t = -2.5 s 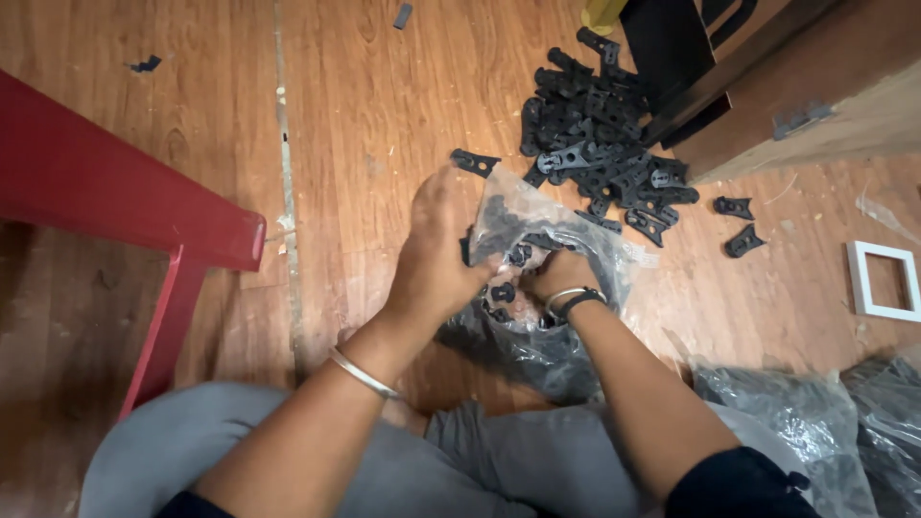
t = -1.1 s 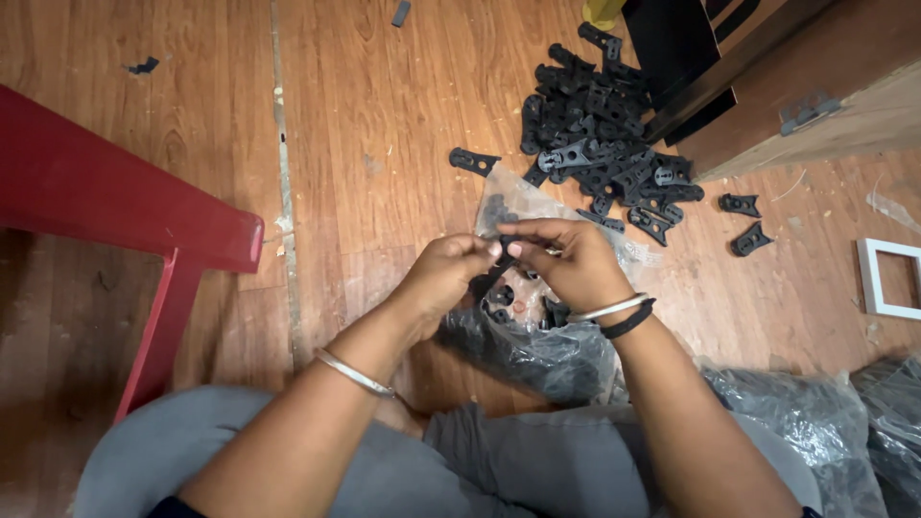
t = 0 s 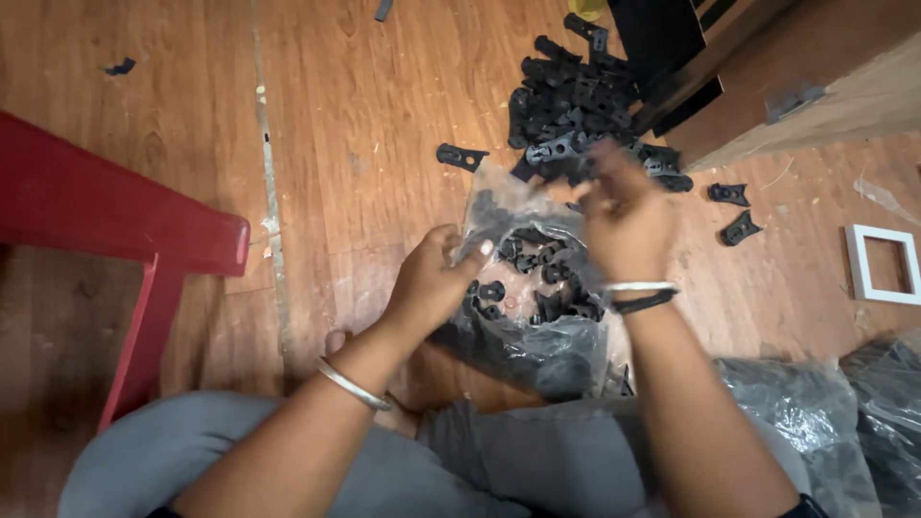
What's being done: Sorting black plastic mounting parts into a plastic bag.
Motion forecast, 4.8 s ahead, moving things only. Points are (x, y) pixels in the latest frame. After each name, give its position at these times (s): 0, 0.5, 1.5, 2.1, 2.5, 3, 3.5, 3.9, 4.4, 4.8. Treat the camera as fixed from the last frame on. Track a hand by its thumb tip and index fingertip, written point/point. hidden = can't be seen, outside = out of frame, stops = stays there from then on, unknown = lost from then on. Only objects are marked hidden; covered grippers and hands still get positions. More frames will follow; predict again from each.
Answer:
black plastic forked bracket: hidden hidden (450, 218) (474, 230) (463, 252) (482, 252) (476, 251) (477, 262) (471, 280) (468, 272)
small black plastic insert: hidden hidden (519, 268) (509, 244) (530, 213) (502, 230) (495, 231) (485, 230) hidden hidden
left hand: (485, 252)/(461, 230) (483, 272)/(462, 255) (457, 224)/(468, 219) (471, 226)/(485, 210) (505, 270)/(476, 253) (504, 278)/(492, 264) (506, 259)/(489, 257) (472, 234)/(478, 249) (461, 253)/(468, 248) (474, 251)/(456, 195)
right hand: (599, 185)/(598, 153) (542, 311)/(556, 290) (497, 275)/(502, 272) (508, 252)/(508, 240) (540, 222)/(531, 210) (513, 243)/(508, 217) (510, 239)/(505, 224) (498, 243)/(495, 225) (483, 256)/(490, 245) (493, 244)/(492, 222)

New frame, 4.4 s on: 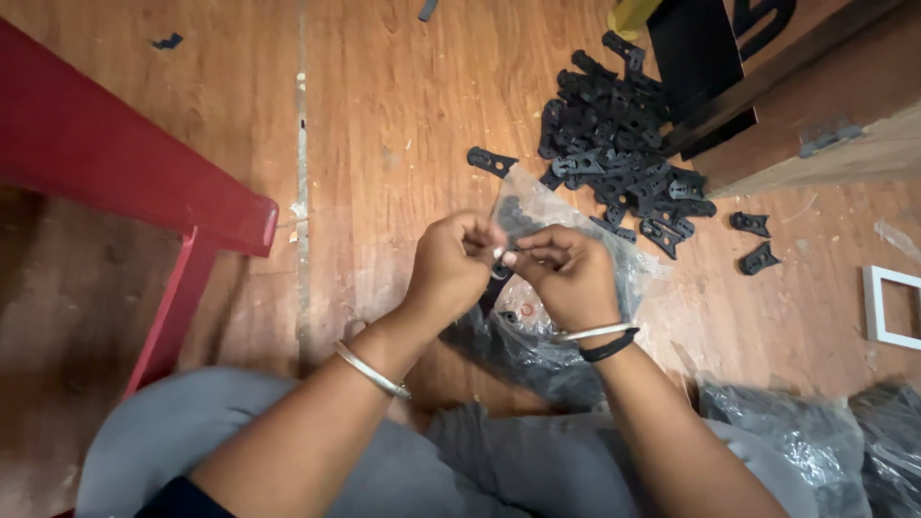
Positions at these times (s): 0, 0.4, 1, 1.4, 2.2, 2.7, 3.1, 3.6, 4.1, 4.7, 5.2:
black plastic forked bracket: (495, 283) (493, 275) (502, 266) (495, 265) (498, 258) (507, 248) (592, 157) hidden hidden hidden hidden
black plastic forked bracket: hidden hidden hidden hidden hidden hidden hidden hidden hidden (504, 268) (509, 290)
left hand: (486, 255)/(495, 252) (502, 254)/(489, 198) (507, 240)/(512, 253) (502, 238)/(505, 246) (500, 233)/(503, 239) (504, 237)/(504, 237) (496, 229)/(470, 209) (507, 253)/(487, 242) (516, 270)/(498, 254) (493, 215)/(520, 264) (517, 233)/(536, 290)
right hand: (510, 260)/(517, 251) (522, 249)/(521, 227) (530, 246)/(524, 221) (521, 250)/(517, 230) (520, 239)/(526, 235) (520, 234)/(519, 241) (603, 195)/(619, 177) (565, 336)/(573, 310) (572, 272)/(578, 271) (537, 282)/(549, 257) (536, 242)/(527, 247)

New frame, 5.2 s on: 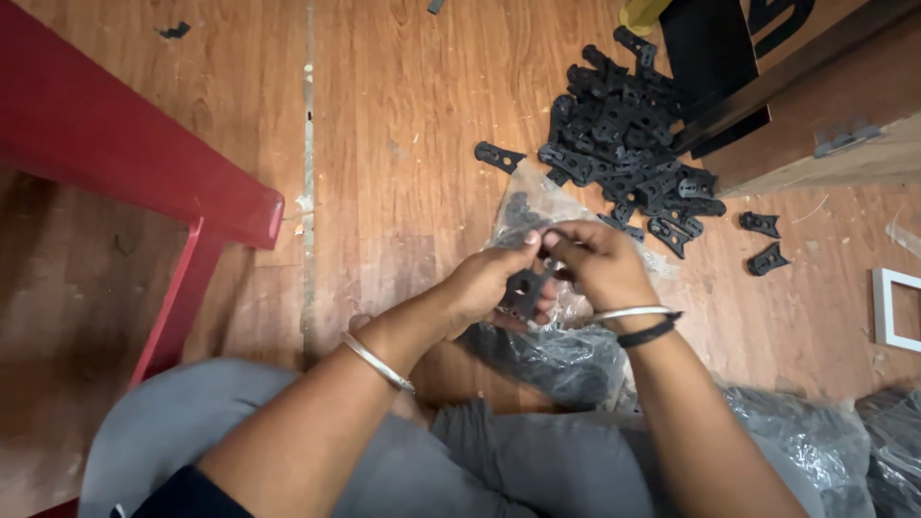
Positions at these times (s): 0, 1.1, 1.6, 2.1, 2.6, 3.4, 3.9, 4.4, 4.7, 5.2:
black plastic forked bracket: (524, 289) (523, 278) (528, 286) (522, 275) (536, 267) hidden hidden hidden hidden hidden
left hand: (535, 233)/(552, 290) (526, 243)/(539, 261) (541, 265)/(534, 259) (524, 252)/(522, 254) (519, 250)/(515, 261) (529, 261)/(503, 284) (502, 250)/(514, 246) (500, 230)/(516, 243) (501, 223)/(518, 238) (501, 248)/(522, 242)
right hand: (552, 242)/(542, 247) (548, 251)/(540, 233) (558, 257)/(548, 239) (541, 249)/(542, 232) (564, 270)/(559, 269) (570, 293)/(577, 278) (569, 272)/(560, 256) (552, 287)/(557, 274) (583, 314)/(584, 293) (576, 316)/(597, 288)

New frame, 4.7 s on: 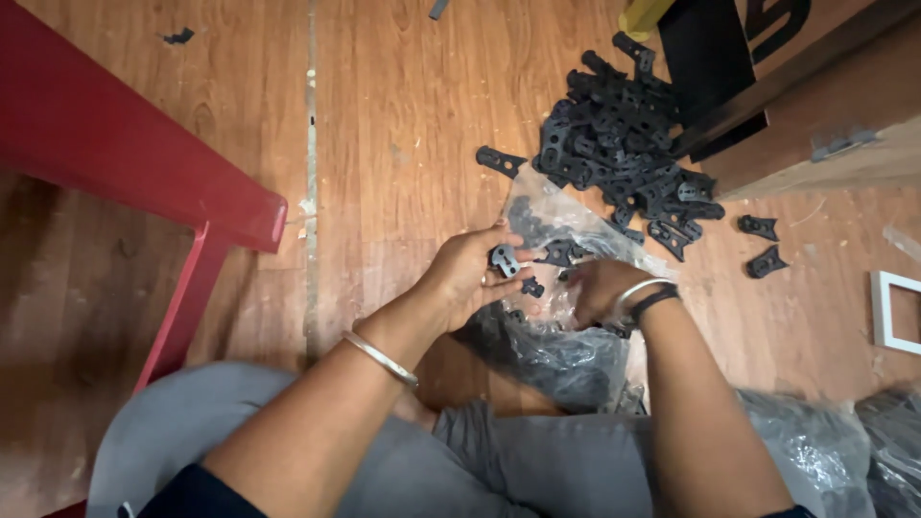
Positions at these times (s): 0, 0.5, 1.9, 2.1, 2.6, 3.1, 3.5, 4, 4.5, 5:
black plastic forked bracket: (505, 260) (505, 268) (506, 255) (517, 265) (514, 250) (520, 250) (521, 246) (503, 268) (498, 263) (497, 261)
small black plastic insert: hidden hidden (573, 240) (573, 253) (550, 226) (538, 235) (536, 232) (519, 234) hidden hidden
left hand: (501, 224)/(518, 239) (502, 250)/(523, 243) (520, 233)/(516, 240) (530, 238)/(528, 246) (529, 262)/(533, 254) (532, 266)/(534, 253) (535, 268)/(532, 263) (513, 243)/(515, 244) (501, 229)/(506, 238) (488, 233)/(484, 243)
right hand: (584, 315)/(584, 294) (576, 317)/(598, 289) (579, 240)/(572, 217) (572, 235)/(563, 232) (564, 232)/(555, 209) (547, 252)/(537, 202) (548, 245)/(542, 223) (530, 244)/(525, 227) (520, 238)/(514, 246) (504, 235)/(510, 260)

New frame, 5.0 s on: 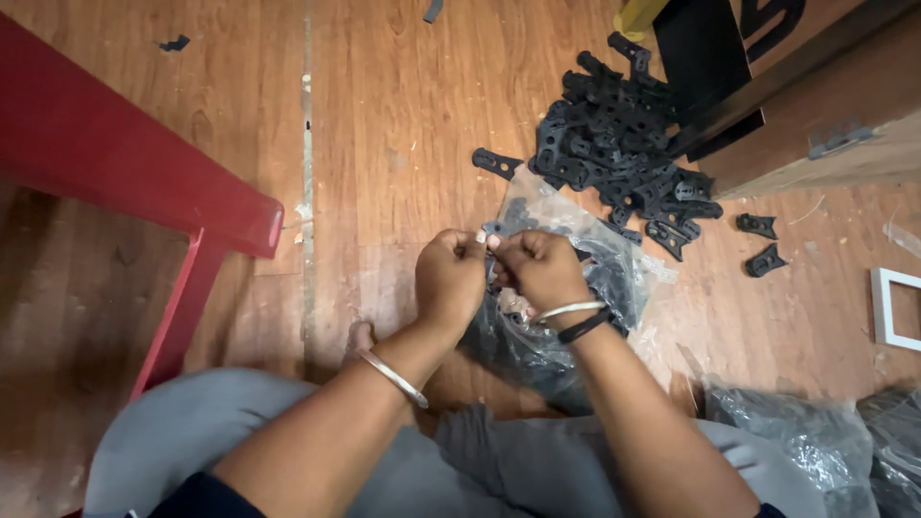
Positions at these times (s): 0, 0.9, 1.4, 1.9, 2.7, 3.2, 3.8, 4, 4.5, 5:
black plastic forked bracket: hidden hidden (520, 258) (478, 225) (488, 240) (495, 245) (487, 245) (486, 252) (488, 238) (485, 229)
small black plastic insert: hidden hidden hidden hidden (533, 200) (527, 207) (509, 218) (508, 216) (507, 212) hidden
left hand: (480, 233)/(477, 244) (496, 217)/(463, 226) (536, 271)/(536, 257) (490, 208)/(498, 211) (487, 212)/(501, 221) (494, 222)/(504, 233) (493, 218)/(495, 224) (494, 223)/(498, 219) (492, 220)/(495, 218) (480, 204)/(481, 212)
right hand: (496, 235)/(502, 260) (534, 265)/(540, 265) (553, 262)/(542, 245) (506, 285)/(506, 275) (559, 191)/(535, 189) (531, 218)/(514, 195) (508, 232)/(495, 207) (513, 225)/(500, 205) (505, 220)/(503, 202) (488, 218)/(495, 241)

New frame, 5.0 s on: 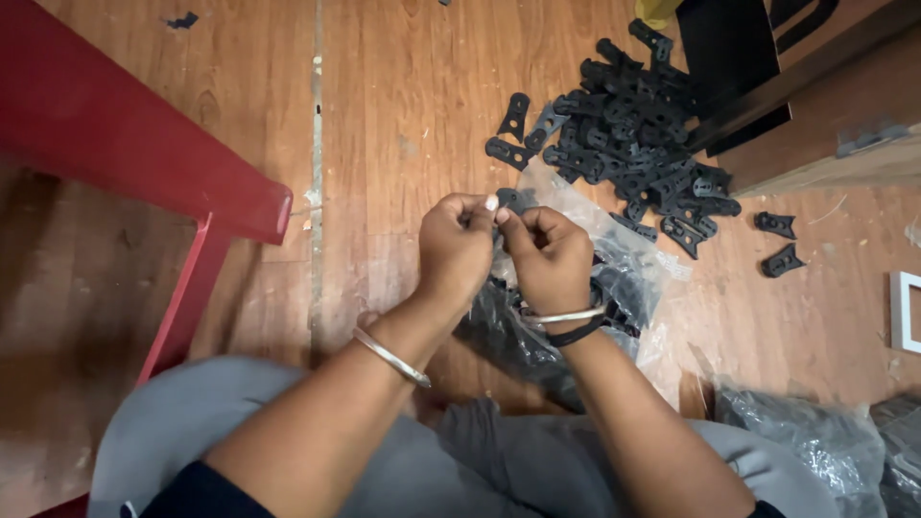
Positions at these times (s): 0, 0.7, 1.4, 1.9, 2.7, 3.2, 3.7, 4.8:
black plastic forked bracket: hidden hidden hidden hidden (513, 254) (537, 261) (529, 280) hidden
left hand: (496, 199)/(496, 207) (489, 204)/(476, 229) (523, 265)/(511, 287) (525, 250)/(542, 292) (537, 256)/(538, 260) (541, 278)/(545, 264) (531, 260)/(537, 258) (498, 217)/(478, 221)
right hand: (505, 213)/(510, 237) (581, 286)/(569, 276) (585, 292)/(580, 284) (531, 317)/(518, 301) (571, 262)/(587, 263) (564, 251)/(568, 242) (549, 258)/(551, 243) (616, 207)/(618, 202)

